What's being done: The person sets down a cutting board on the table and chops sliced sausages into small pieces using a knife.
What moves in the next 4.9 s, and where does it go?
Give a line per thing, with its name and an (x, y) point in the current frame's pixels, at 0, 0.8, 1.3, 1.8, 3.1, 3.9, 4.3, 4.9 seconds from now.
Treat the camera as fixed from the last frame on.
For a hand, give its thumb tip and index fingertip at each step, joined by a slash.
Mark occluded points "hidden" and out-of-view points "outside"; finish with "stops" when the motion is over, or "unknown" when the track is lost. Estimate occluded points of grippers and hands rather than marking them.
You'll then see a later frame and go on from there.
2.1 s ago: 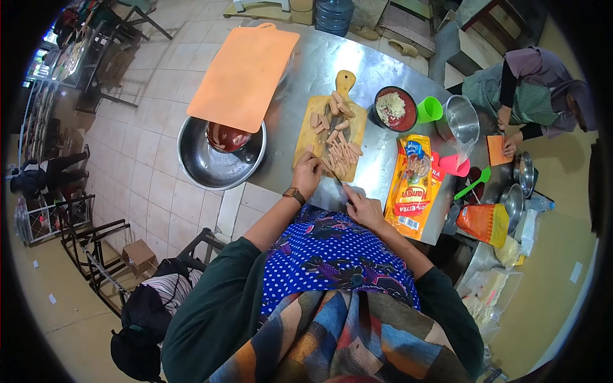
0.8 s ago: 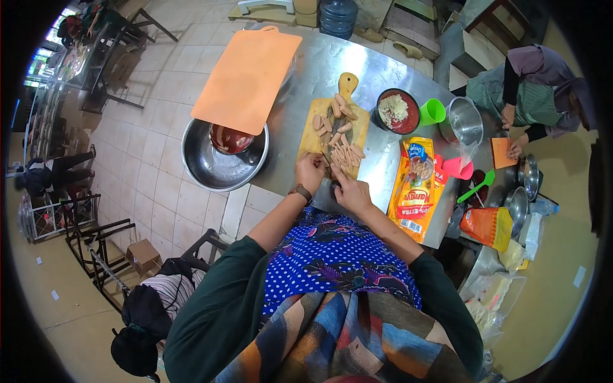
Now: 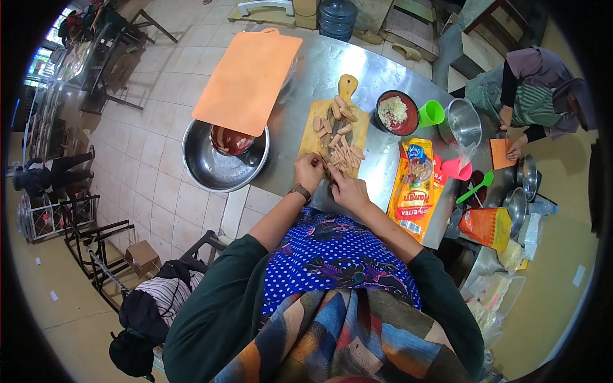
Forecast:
red-handled knife: (330, 172) (328, 176) (334, 185) (332, 173) (326, 175) (330, 181) (321, 172) (325, 179)
sausage piece: (317, 124) (317, 124) (317, 124) (319, 115) (318, 162) stops
left hand: (320, 161)/(320, 158) (319, 161)/(319, 159) (317, 147)/(317, 141) (323, 126)/(322, 120) (316, 161)/(315, 157) stops
right hand: (336, 188)/(332, 164) (333, 193)/(331, 169) (340, 204)/(338, 181) (337, 188)/(335, 165) (331, 193)/(330, 168) (332, 198)/(332, 174) (326, 190)/(324, 165) (327, 196)/(327, 172)

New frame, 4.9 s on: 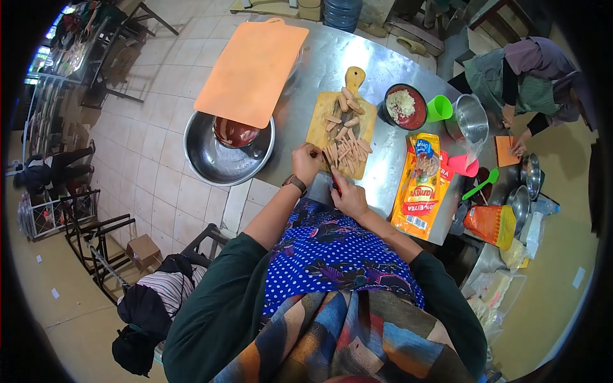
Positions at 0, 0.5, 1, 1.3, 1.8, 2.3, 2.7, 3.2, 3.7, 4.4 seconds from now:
sausage piece: (333, 119) (333, 119) (335, 114) (329, 115) (322, 155) (325, 159) (324, 158) (324, 158) (324, 158) hidden
left hand: (319, 153)/(318, 151) (320, 153)/(320, 151) (335, 125)/(340, 119) (330, 117)/(329, 113) (324, 153)/(321, 151) (323, 155)/(322, 152) (324, 157)/(324, 153) (323, 157)/(322, 155) (323, 156)/(323, 153) (335, 125)/(336, 120)
right hand: (334, 190)/(334, 166) (338, 193)/(338, 169) (335, 188)/(332, 166) (340, 180)/(341, 156) (340, 185)/(340, 159) (338, 188)/(336, 164) (336, 188)/(335, 162) (339, 192)/(340, 167) (338, 190)/(338, 167) (340, 184)/(341, 160)

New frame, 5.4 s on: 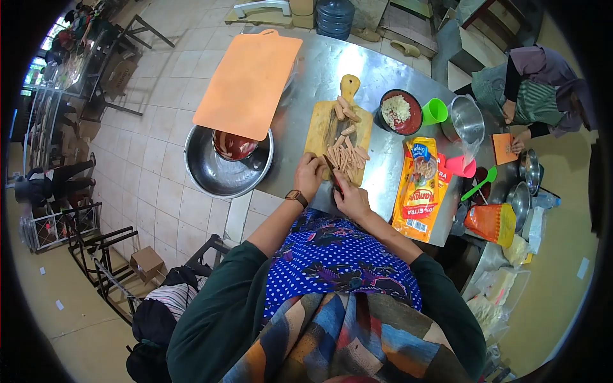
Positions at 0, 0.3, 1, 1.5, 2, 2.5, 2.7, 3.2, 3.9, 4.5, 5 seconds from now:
red-handled knife: (332, 174) (332, 175) (333, 174) (336, 179) (343, 187) (339, 177) (337, 176) (334, 178) (338, 183) (339, 186) (329, 174)
sausage piece: hidden hidden hidden hidden hidden (333, 121) (322, 132) (323, 163) stops
left hand: (323, 165)/(323, 161) (324, 165)/(324, 162) (325, 165)/(326, 163) (324, 165)/(324, 164) (322, 161)/(323, 158) (332, 133)/(333, 128) (319, 137)/(320, 132) (324, 161)/(324, 159) stops
right hand: (337, 193)/(337, 168) (336, 194)/(336, 169) (339, 192)/(335, 168) (343, 196)/(339, 173) (349, 205)/(347, 183) (344, 194)/(341, 172) (344, 194)/(342, 170) (338, 195)/(337, 170) (341, 200)/(341, 176) (340, 203)/(341, 178) (333, 193)/(333, 169)

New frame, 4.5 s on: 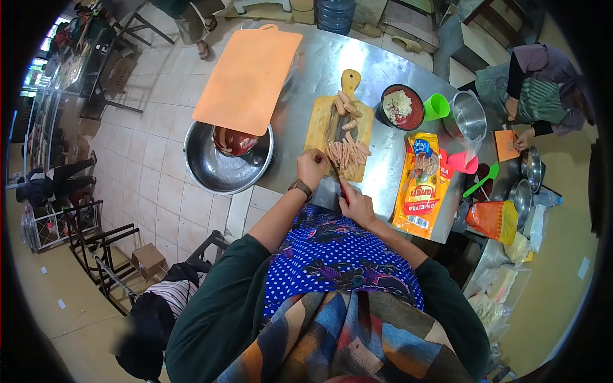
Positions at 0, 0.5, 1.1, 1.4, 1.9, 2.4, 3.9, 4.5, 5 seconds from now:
red-handled knife: (340, 182) (330, 169) (334, 184) (334, 174) (339, 173) (327, 179) (333, 170) (340, 179) (335, 177)
sausage piece: (350, 125) (350, 125) (350, 125) (350, 125) (350, 125) (351, 122) (324, 159) stops
left hand: (324, 158)/(323, 156) (322, 159)/(321, 156) (322, 142)/(318, 137) (325, 136)/(321, 132) (312, 158)/(316, 151) (350, 128)/(355, 120) (323, 157)/(324, 153) stops
right hand: (341, 199)/(342, 174) (334, 189)/(333, 164) (338, 199)/(337, 176) (337, 190)/(336, 166) (339, 188)/(341, 164) (333, 193)/(329, 170) (338, 188)/(337, 162) (344, 196)/(342, 172) (340, 193)/(338, 169)

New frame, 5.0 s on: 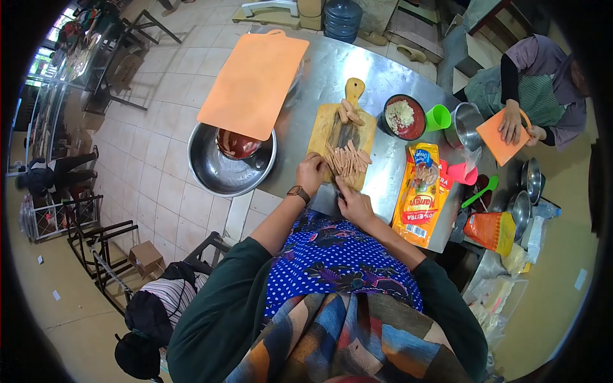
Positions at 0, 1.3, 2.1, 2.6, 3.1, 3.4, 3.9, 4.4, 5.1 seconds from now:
large orange plastic cutting board: (253, 84) (253, 84) (253, 84) (254, 84) (250, 79) (238, 65) (340, 192) (336, 181) (338, 181)
red-handled knife: (335, 184) (342, 176) (346, 191) (344, 165) (339, 166) (362, 173) (449, 191) (376, 197) (366, 191)
wooden cutting board with handle: (341, 141) (341, 141) (341, 141) (339, 116) (340, 102) stops
left hand: (324, 163)/(323, 160) (322, 175)/(321, 165) (286, 125)/(287, 122) (255, 131)/(245, 132) (244, 119)/(239, 116) (227, 132)/(218, 122) (278, 214)/(277, 196) (282, 196)/(277, 184) (345, 136)/(366, 125)
right hand: (340, 200)/(339, 177) (351, 192)/(345, 170) (356, 203)/(344, 187) (353, 174)/(342, 157) (347, 181)/(341, 161) (367, 192)/(369, 171) (444, 191)/(459, 179) (374, 212)/(382, 193) (362, 206)/(371, 189)

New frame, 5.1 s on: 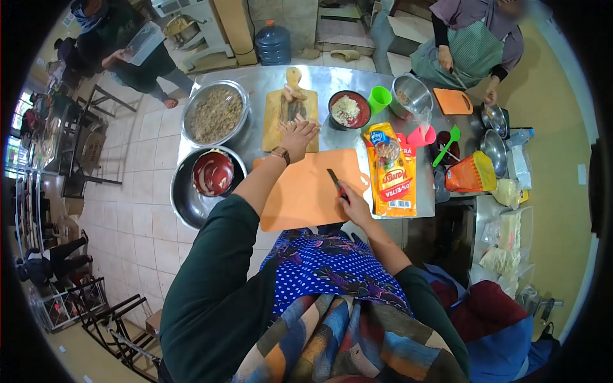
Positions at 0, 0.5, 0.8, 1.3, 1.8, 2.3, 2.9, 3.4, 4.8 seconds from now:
red-handled knife: (338, 185) (341, 182) (342, 182) (343, 204) (343, 209) (340, 208) (331, 200) stops
bunch of sausage strips: (299, 129) (301, 126) (302, 125) (322, 189) (324, 191) stops
left hand: (303, 144)/(317, 128) (304, 134)/(315, 126) (309, 135)/(313, 129) (320, 196)/(322, 183) (325, 199)/(329, 193) (317, 188)/(316, 184) (323, 195)/(325, 188) stops
right hand: (340, 200)/(342, 182) (343, 198)/(345, 180) (344, 198)/(346, 180) (343, 219)/(347, 199) (342, 224)/(347, 204) (339, 225)/(345, 205) (332, 221)/(336, 200) stops

